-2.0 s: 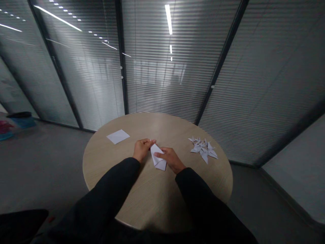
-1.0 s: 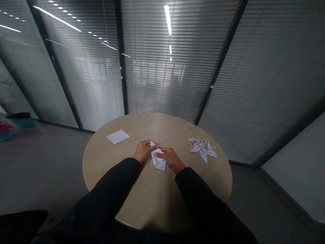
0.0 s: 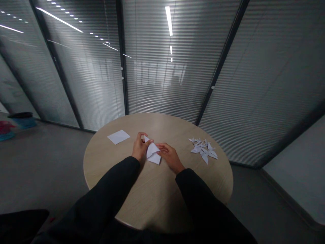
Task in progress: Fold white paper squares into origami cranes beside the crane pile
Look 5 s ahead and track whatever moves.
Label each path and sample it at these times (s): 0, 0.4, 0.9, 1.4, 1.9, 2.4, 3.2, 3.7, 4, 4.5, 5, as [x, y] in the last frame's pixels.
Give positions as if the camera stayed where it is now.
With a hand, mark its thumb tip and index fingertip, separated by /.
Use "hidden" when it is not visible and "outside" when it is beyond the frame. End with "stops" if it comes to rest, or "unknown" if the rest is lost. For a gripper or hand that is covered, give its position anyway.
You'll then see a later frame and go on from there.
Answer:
partly folded white paper: [153, 152] [155, 152] [156, 151] [158, 150] [160, 154] [155, 146] [155, 140] stops
left hand: [153, 140]/[147, 136] [154, 140]/[149, 136] [151, 136]/[152, 141] [150, 135]/[153, 140] [160, 148]/[159, 143] [155, 145]/[153, 144] [153, 142]/[153, 139] [154, 141]/[154, 139] [153, 141]/[154, 138] [152, 141]/[155, 138] [155, 143]/[156, 140]
right hand: [156, 152]/[156, 145] [159, 149]/[157, 145] [162, 148]/[158, 145] [163, 145]/[162, 145] [163, 145]/[159, 145] [156, 150]/[154, 143] [155, 154]/[153, 153] [154, 154]/[152, 155] [156, 151]/[155, 151] [158, 150]/[155, 148] [161, 148]/[162, 143]

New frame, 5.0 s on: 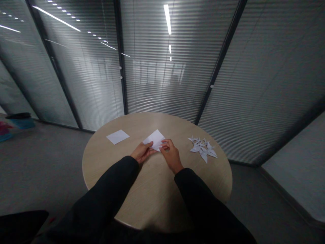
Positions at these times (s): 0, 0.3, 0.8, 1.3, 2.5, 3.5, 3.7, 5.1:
left hand: [154, 143]/[156, 140] [161, 148]/[162, 141] [159, 148]/[159, 146] [158, 145]/[157, 141] [152, 137]/[151, 137] [149, 135]/[149, 135] [148, 136]/[148, 134] [153, 137]/[152, 143]
right hand: [161, 147]/[162, 142] [161, 147]/[164, 142] [161, 147]/[167, 137] [159, 147]/[162, 144] [160, 147]/[160, 144] stops

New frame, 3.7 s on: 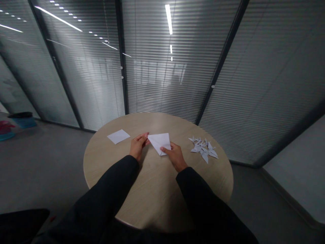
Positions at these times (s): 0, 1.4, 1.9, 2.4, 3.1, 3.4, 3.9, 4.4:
partly folded white paper: [160, 142] [159, 143] [160, 143] [160, 143] [160, 144] [160, 143] [158, 148] [157, 151]
left hand: [149, 135]/[148, 134] [154, 137]/[152, 143] [156, 139]/[155, 145] [156, 139]/[155, 145] [156, 141]/[154, 147] [153, 137]/[152, 142] stops

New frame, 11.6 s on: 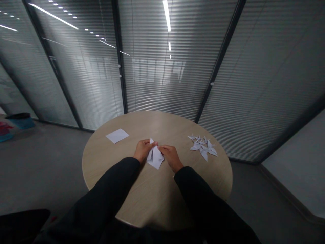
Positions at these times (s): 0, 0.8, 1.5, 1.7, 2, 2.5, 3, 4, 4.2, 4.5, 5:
partly folded white paper: [155, 156] [151, 149] [157, 150] [158, 151] [160, 152] [155, 143] [154, 139] stops
left hand: [160, 144]/[156, 146] [149, 136]/[147, 140] [153, 139]/[148, 131] [156, 142]/[156, 138] [160, 148]/[160, 142] [154, 143]/[153, 142] [151, 139]/[150, 138] [151, 140]/[152, 138] stops
right hand: [158, 147]/[156, 151] [156, 147]/[154, 144] [160, 145]/[158, 144] [162, 145]/[159, 144] [163, 144]/[159, 142] [155, 149]/[154, 141] [160, 149]/[156, 148] [154, 152]/[153, 149] [154, 152]/[154, 151] [154, 152]/[154, 154] [159, 145]/[160, 148]

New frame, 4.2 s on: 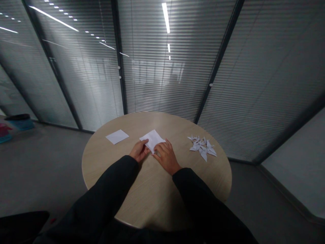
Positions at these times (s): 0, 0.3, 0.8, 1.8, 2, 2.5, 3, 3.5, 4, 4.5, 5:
partly folded white paper: [153, 140] [153, 140] [154, 140] [157, 142] [157, 142] [159, 141] [158, 140] [160, 139] stops
left hand: [149, 141]/[151, 139] [148, 140]/[152, 138] [149, 139]/[153, 138] [153, 148]/[151, 146] [153, 148]/[151, 146] [154, 145]/[149, 143] [154, 143]/[148, 130] [154, 141]/[149, 137] [152, 140]/[149, 139] [153, 139]/[148, 140] [151, 137]/[150, 140]
right hand: [153, 153]/[153, 152] [153, 153]/[154, 155] [159, 146]/[159, 149] [159, 147]/[161, 148] [159, 147]/[161, 148] [161, 146]/[163, 147] [161, 145]/[169, 138] [163, 144]/[169, 138] [164, 143]/[170, 138] stops

